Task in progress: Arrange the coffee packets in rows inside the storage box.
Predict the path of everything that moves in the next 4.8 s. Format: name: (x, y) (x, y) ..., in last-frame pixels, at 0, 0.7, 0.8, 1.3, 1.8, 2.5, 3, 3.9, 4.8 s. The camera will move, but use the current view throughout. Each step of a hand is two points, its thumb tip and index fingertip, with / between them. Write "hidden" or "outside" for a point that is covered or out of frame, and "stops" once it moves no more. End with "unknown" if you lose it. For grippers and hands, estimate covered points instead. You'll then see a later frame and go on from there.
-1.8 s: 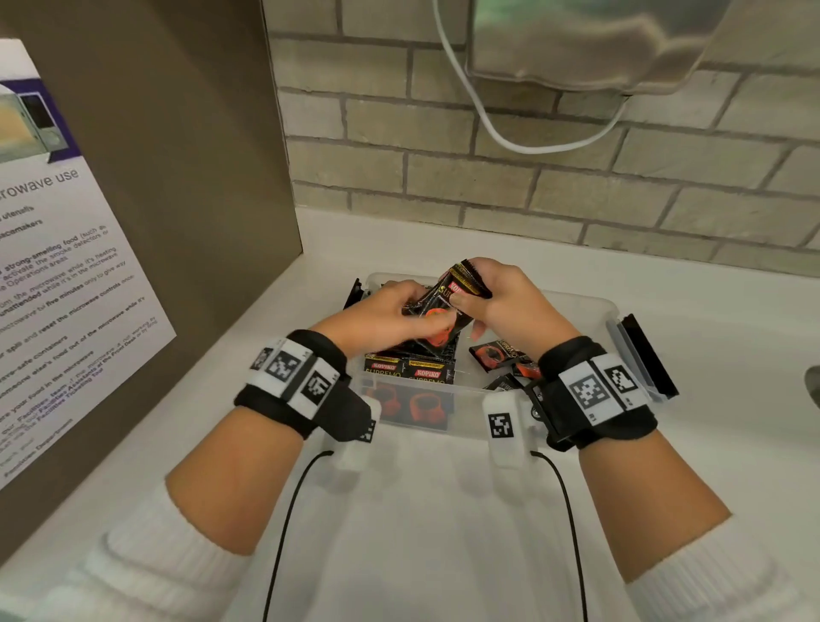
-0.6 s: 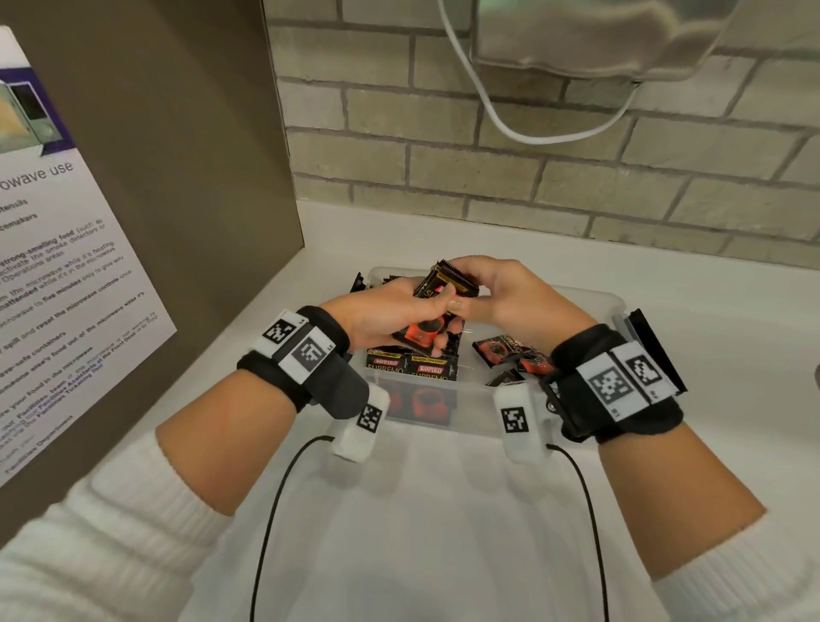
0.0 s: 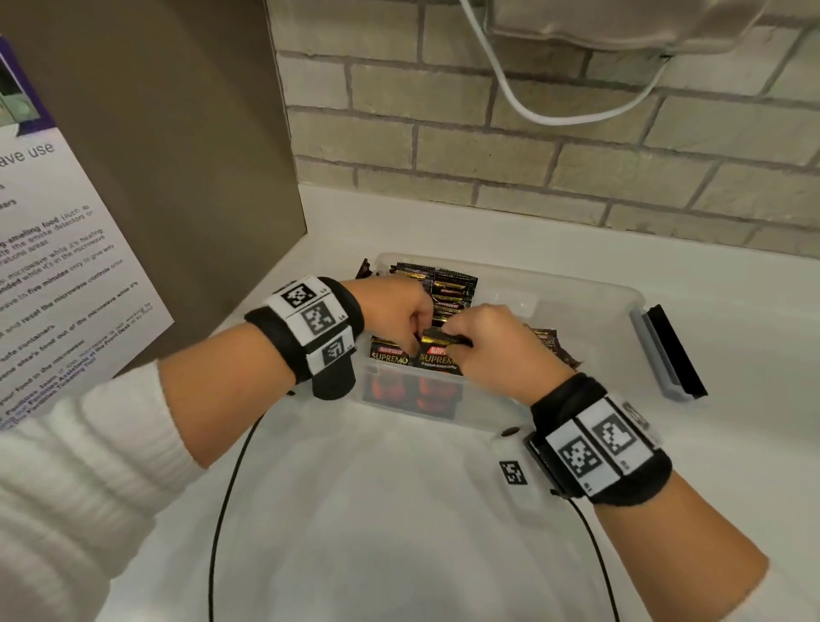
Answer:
stack of black and red coffee packets: (551, 344) (551, 344) (551, 344) (551, 344) (551, 344) (551, 344) (551, 344) (483, 353) (481, 336)
left hand: (418, 351)/(425, 337) (425, 334)/(428, 330) (428, 336)/(429, 327) (427, 330)/(430, 324) (427, 347)/(433, 339) (476, 349)/(462, 352) (481, 381)/(482, 377) (484, 386)/(484, 379) (480, 252)/(518, 276)
right hand: (454, 342)/(448, 351) (442, 363)/(435, 362) (440, 369)/(432, 341) (463, 353)/(476, 370) (460, 367)/(464, 375) (545, 337)/(540, 338) (581, 396)/(581, 329) (523, 369)/(549, 348) (487, 324)/(468, 285)

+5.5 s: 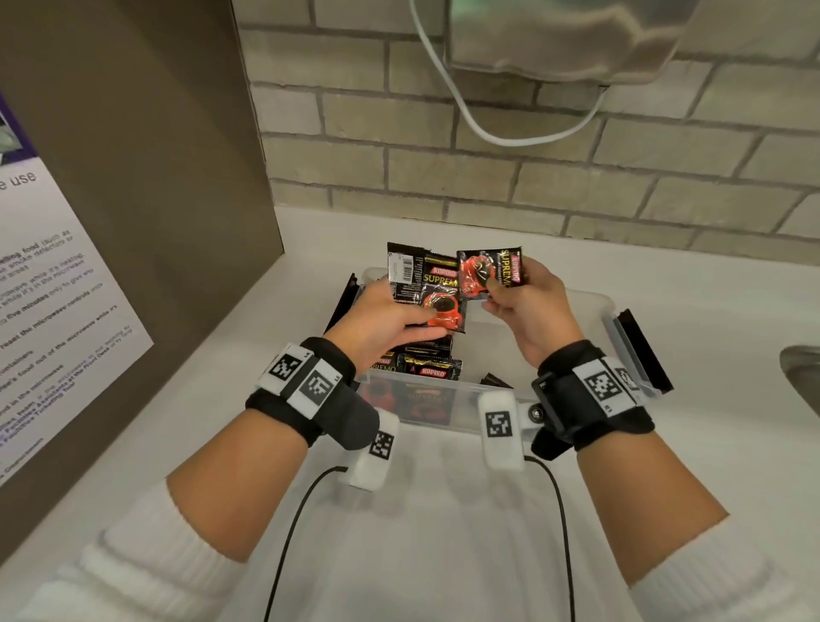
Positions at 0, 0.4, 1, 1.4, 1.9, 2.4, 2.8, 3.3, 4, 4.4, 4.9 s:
stack of black and red coffee packets: (442, 285) (440, 283) (443, 278) (447, 282) (438, 303) (429, 288) (382, 289) (390, 325) (384, 358) hidden hidden
left hand: (437, 315)/(442, 280) (434, 306)/(425, 271) (441, 301)/(442, 274) (410, 280)/(421, 255) (392, 283)/(425, 284) (409, 246)/(401, 231) (384, 276)/(378, 267) (353, 300)/(356, 287) (378, 367)/(372, 351) (380, 357)/(363, 346) (390, 360)/(397, 313)
right hand: (487, 288)/(492, 264) (477, 293)/(478, 273) (475, 274)/(467, 271) (487, 282)/(491, 275) (457, 290)/(446, 284) (437, 284)/(438, 269) (402, 279)/(406, 253) (413, 310)/(406, 304) (391, 365)/(384, 339) (433, 330)/(426, 327) (437, 327)/(433, 325)

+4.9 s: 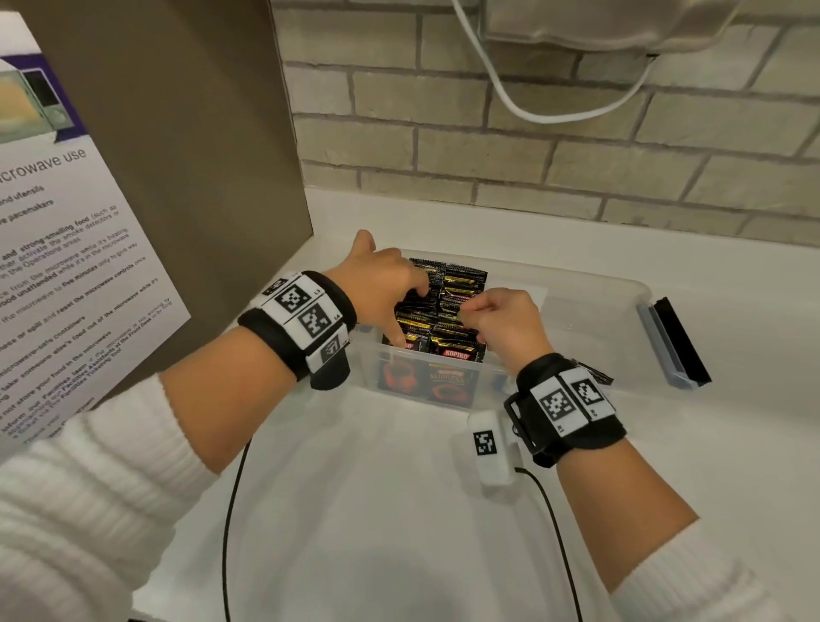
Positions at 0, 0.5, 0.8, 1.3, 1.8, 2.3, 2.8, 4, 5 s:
stack of black and red coffee packets: hidden hidden hidden hidden hidden (551, 392) (530, 395) (441, 271) (484, 293)
left hand: (413, 340)/(421, 295) (411, 344)/(407, 306) (418, 346)/(406, 318) (446, 342)/(447, 335) (441, 318)/(442, 312) (478, 336)/(467, 317) (479, 335)/(468, 313) (432, 260)/(432, 252) (448, 287)/(460, 295)
right hand: (461, 310)/(457, 308) (474, 317)/(471, 327) (470, 300)/(450, 315) (469, 294)/(444, 315) (511, 280)/(508, 314) (569, 388)/(586, 358) (520, 408)/(537, 387) (498, 311)/(504, 270) (515, 275)/(490, 286)

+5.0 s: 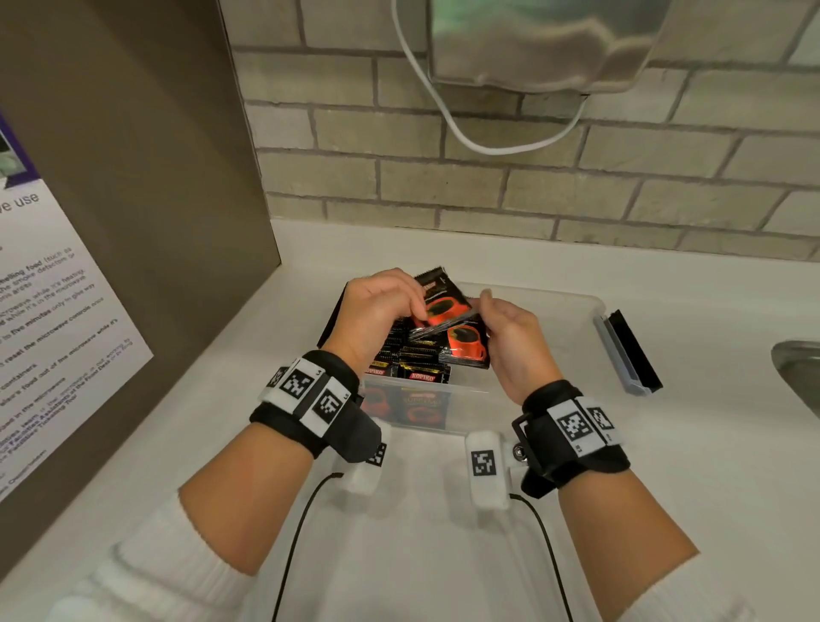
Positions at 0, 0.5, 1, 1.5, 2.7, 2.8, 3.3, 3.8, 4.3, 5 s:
stack of black and red coffee packets: (448, 315) (447, 308) (449, 310) (451, 310) (443, 277) (444, 279) (450, 291) (448, 305) (422, 301) (400, 305)
left hand: (413, 311)/(425, 319) (429, 306)/(407, 249) (422, 315)/(439, 280) (418, 312)/(452, 290) (398, 278)/(407, 260) (401, 278)/(396, 265) (434, 287)/(423, 257) (455, 308)/(431, 270) (440, 319)/(447, 304) (379, 311)/(378, 283)
right hand: (478, 296)/(455, 308) (460, 309)/(457, 314) (458, 305)/(451, 325) (454, 304)/(443, 323) (468, 277)/(473, 312) (467, 280)/(479, 312) (464, 309)/(476, 270) (450, 295)/(465, 262) (442, 286)/(441, 247) (412, 288)/(410, 282)

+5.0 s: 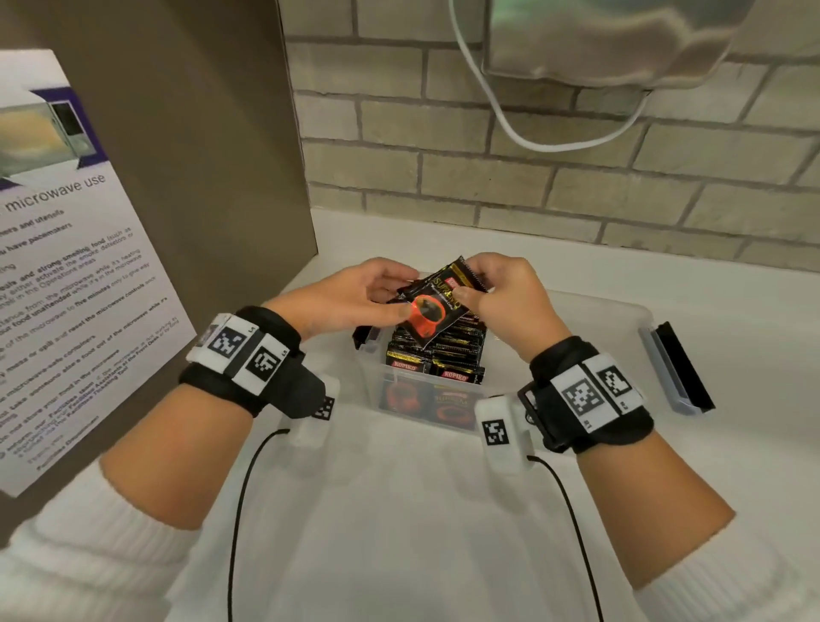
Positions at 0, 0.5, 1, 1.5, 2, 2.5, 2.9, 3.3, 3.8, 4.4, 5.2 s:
stack of black and red coffee packets: (438, 303) (435, 331) (436, 340) (490, 298) (499, 307) (496, 345) (476, 372) (457, 380) (454, 383) (452, 380) (454, 389)
left hand: (417, 307)/(417, 279) (413, 367)/(423, 311) (412, 365)/(407, 327) (459, 363)/(447, 345) (449, 368)/(438, 366) (456, 377)/(457, 341) (444, 364)/(439, 349) (431, 346)/(449, 346) (450, 350)/(457, 349) (441, 352)/(445, 347) (451, 364)/(446, 365)
right hand: (451, 286)/(449, 279) (451, 326)/(447, 312) (458, 324)/(455, 317) (502, 310)/(505, 294) (510, 318)/(510, 300) (521, 333)/(516, 322) (487, 354)/(476, 353) (467, 372)/(467, 387) (448, 386)/(437, 387) (458, 376)/(455, 366) (471, 385)/(470, 376)

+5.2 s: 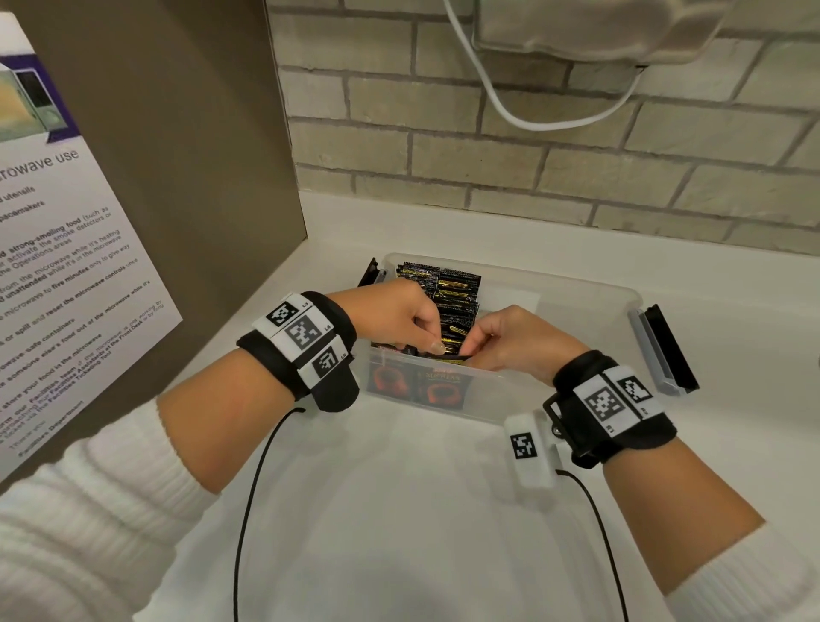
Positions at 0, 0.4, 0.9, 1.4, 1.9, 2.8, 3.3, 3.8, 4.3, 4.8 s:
left hand: (441, 345)/(437, 347) (428, 352)/(432, 348) (422, 338)/(429, 331) (418, 327)/(426, 318) (424, 319)/(425, 325) (388, 280)/(399, 276) (405, 320)/(400, 317) (433, 277)/(429, 317) (404, 298)/(411, 277) (373, 267)/(362, 254)
right hand: (461, 366)/(460, 357) (453, 353)/(459, 349) (477, 352)/(466, 345) (485, 353)/(479, 347) (464, 347)/(454, 351) (467, 313)/(462, 322) (459, 306)/(481, 301) (460, 321)/(466, 314) (475, 300)/(476, 306) (508, 292)/(505, 297)

